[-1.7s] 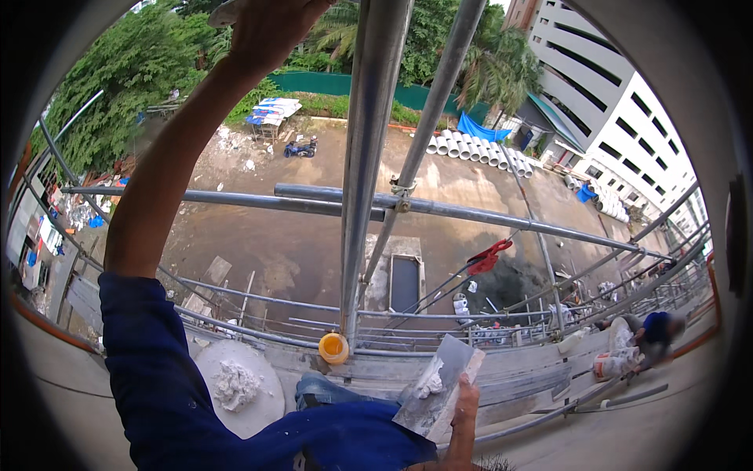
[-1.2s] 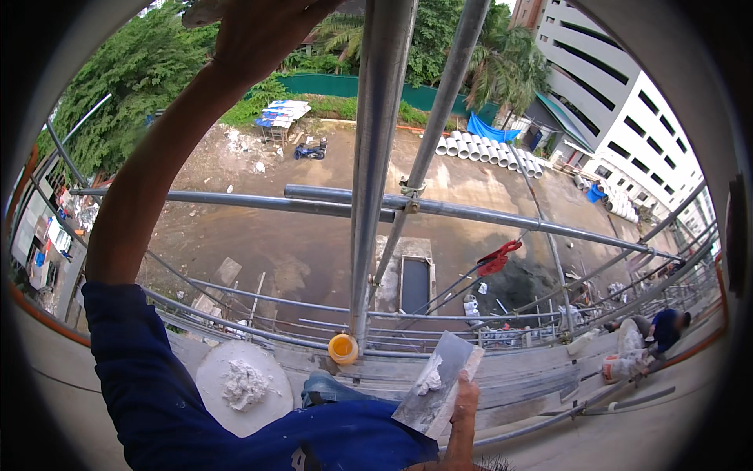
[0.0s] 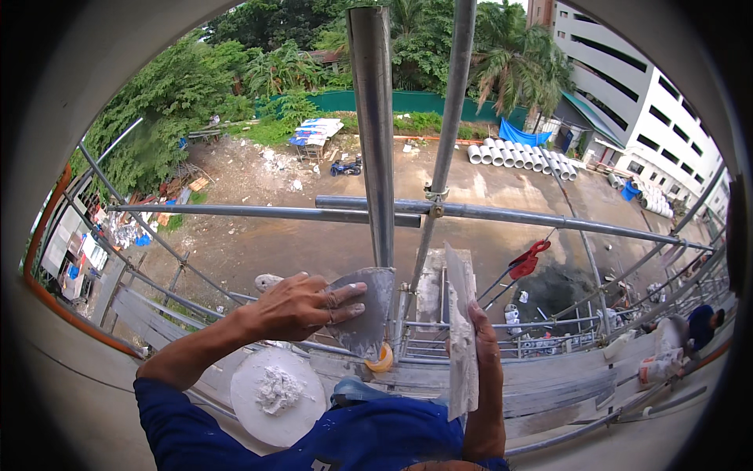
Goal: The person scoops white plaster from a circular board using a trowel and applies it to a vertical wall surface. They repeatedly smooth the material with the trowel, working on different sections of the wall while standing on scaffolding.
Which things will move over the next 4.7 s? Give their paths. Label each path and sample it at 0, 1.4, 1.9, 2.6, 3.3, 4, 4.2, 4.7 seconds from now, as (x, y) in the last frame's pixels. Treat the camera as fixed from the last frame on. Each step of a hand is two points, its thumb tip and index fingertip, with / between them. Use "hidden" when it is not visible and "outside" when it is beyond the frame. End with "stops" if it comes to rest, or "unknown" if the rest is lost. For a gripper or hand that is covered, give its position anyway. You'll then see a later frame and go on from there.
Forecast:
metal putty knife with handle: (346, 306) (272, 37) (376, 332) (317, 14) (353, 339) (355, 203) (335, 75) (339, 49)
wide rectangular plastering blade with wooden grip: (461, 332) (460, 354) (428, 337) (456, 352) (454, 276) (489, 351) (504, 356) (511, 375)
left hand: (326, 317)/(363, 314) (227, 67)/(281, 25) (346, 343)/(386, 328) (329, 20)/(317, 14) (345, 346)/(352, 338) (369, 227)/(381, 200) (349, 86)/(348, 64) (307, 22)/(314, 9)
right hand: (471, 307)/(453, 298) (484, 334)/(466, 325) (450, 304)/(430, 299) (482, 331)/(464, 320) (461, 303)/(467, 283) (492, 371)/(489, 358) (505, 377)/(507, 360) (512, 391)/(516, 375)

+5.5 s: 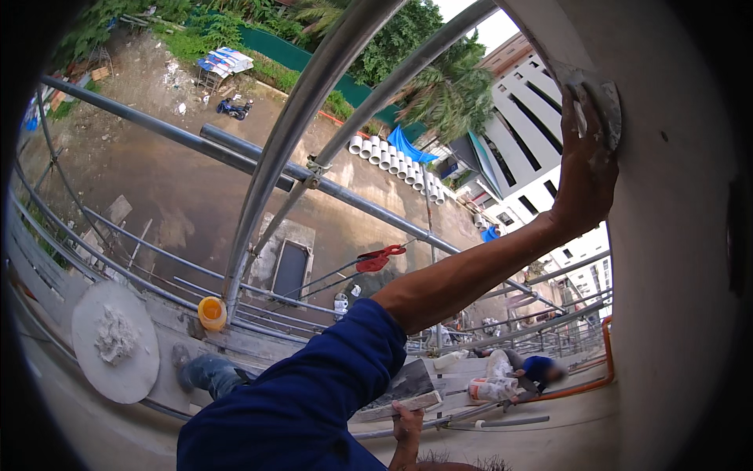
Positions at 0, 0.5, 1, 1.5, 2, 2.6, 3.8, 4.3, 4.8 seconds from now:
metal putty knife with handle: (598, 118) (360, 292) outside outside (542, 245) (340, 250) outside (517, 47) (432, 279)
wide rectangular plastering blade with wooden grip: (402, 391) (481, 360) (428, 353) (423, 375) (455, 384) (419, 301) (419, 326) (422, 346) (460, 334)
left hand: (602, 160)/(599, 117) (352, 299)/(395, 310) outside outside (509, 266)/(550, 246) (295, 248)/(337, 281) outside (541, 87)/(528, 36) (410, 279)/(447, 294)
right hand: (397, 401)/(407, 389) (492, 350)/(476, 329) (459, 342)/(447, 323) (454, 369)/(446, 351) (477, 378)/(469, 363) (444, 294)/(451, 269) (443, 319)/(449, 307) (447, 341)/(452, 332) (480, 317)/(466, 305)

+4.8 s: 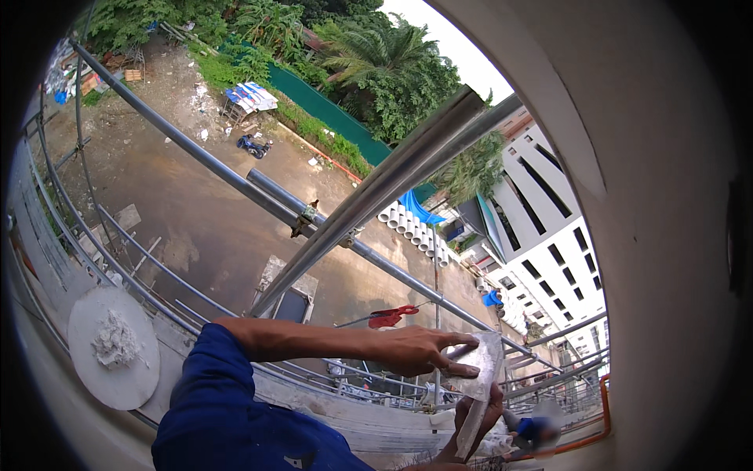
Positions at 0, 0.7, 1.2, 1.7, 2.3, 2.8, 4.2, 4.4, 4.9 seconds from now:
metal putty knife with handle: (466, 358) (517, 85) (503, 361) outside outside (525, 107) (481, 67) (568, 155) (348, 10)
wide rectangular plastering blade with wooden grip: (479, 400) (447, 399) (467, 423) (452, 378) (445, 394) (444, 420) (421, 404) (429, 419) (422, 396)
left hand: (444, 356)/(480, 372) (516, 140)/(524, 94) (474, 365)/(513, 374) (292, 5)/outside outside (546, 146)/(538, 107) (499, 69)/(486, 36) (576, 200)/(563, 145) (381, 40)/(357, 7)
right hand: (498, 386)/(485, 376) (474, 394)/(467, 384) (486, 404)/(475, 397) (475, 361)/(459, 363) (470, 384)/(456, 374) (468, 410)/(459, 399) (445, 398)/(437, 385) (452, 411)/(445, 399) (442, 392)/(434, 379)

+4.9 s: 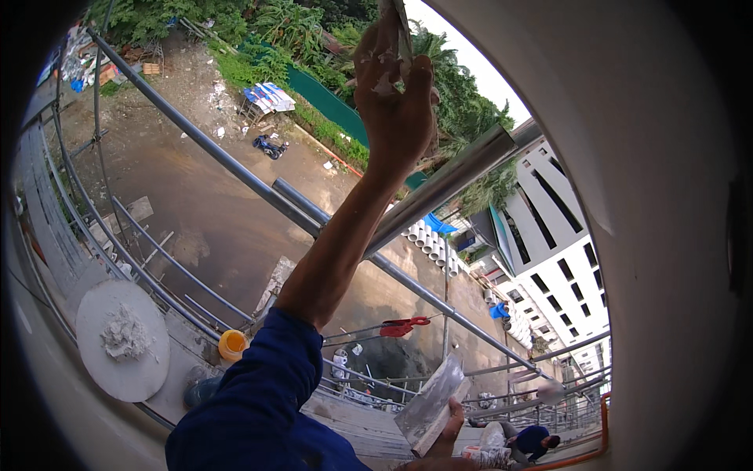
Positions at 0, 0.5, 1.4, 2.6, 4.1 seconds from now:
metal putty knife with handle: (402, 41) (552, 138) (325, 298) outside (150, 423)
wide rectangular plastering blade with wooden grip: (433, 403) (424, 399) (358, 348) (310, 211) (320, 175)
left hand: (432, 76)/(410, 39) (550, 184)/(551, 141) (328, 344)/(336, 330) outside (158, 434)/(151, 422)
right hand: (452, 400)/(445, 387) (448, 393)/(442, 382) (381, 340)/(372, 338) (313, 182)/(315, 195) (301, 169)/(310, 167)

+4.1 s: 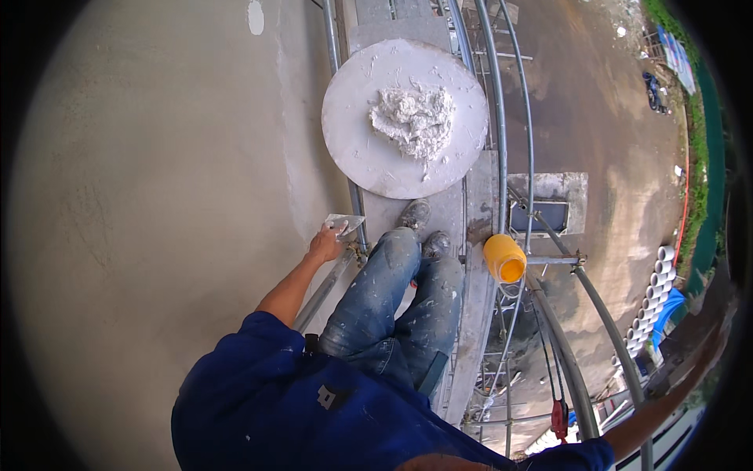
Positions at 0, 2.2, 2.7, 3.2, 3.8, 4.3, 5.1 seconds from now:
metal putty knife with handle: (341, 228) (380, 166) (342, 212) (208, 401) (211, 300) (239, 377) (251, 325)
wide rectangular plastering blade with wooden grip: (713, 341) hidden (674, 291) (395, 339) (372, 311) outside (419, 441)
left hand: (336, 245)/(344, 226) (373, 178)/(385, 169) (337, 235)/(342, 217) (213, 391)/(214, 453) (182, 305)/(207, 299) (247, 410)/(256, 381) (234, 349)/(236, 332)

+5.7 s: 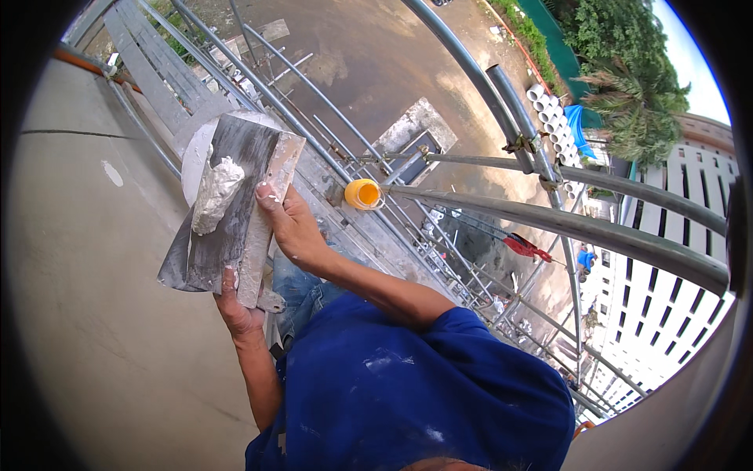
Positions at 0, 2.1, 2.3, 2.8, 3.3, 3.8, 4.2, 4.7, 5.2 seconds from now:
metal putty knife with handle: (182, 268) (153, 50) (187, 25) outside (222, 0) outside outside outside hidden
wide rectangular plastering blade with wooden grip: (239, 210) (208, 43) (239, 29) (267, 17) (297, 0) (240, 23) (235, 13) (296, 27) (295, 112)
left hand: (219, 268)/(232, 256) (166, 67)/(175, 68) (183, 48)/(191, 51) (215, 23)/(225, 23) (214, 4)/(218, 13) outside outside outside unknown
right hand: (262, 191)/(257, 178) (575, 236)/(579, 242) (586, 235)/(592, 255) (309, 34)/(312, 23) (302, 18)/(315, 10) outside outside (329, 13)/(324, 9) (326, 113)/(329, 104)

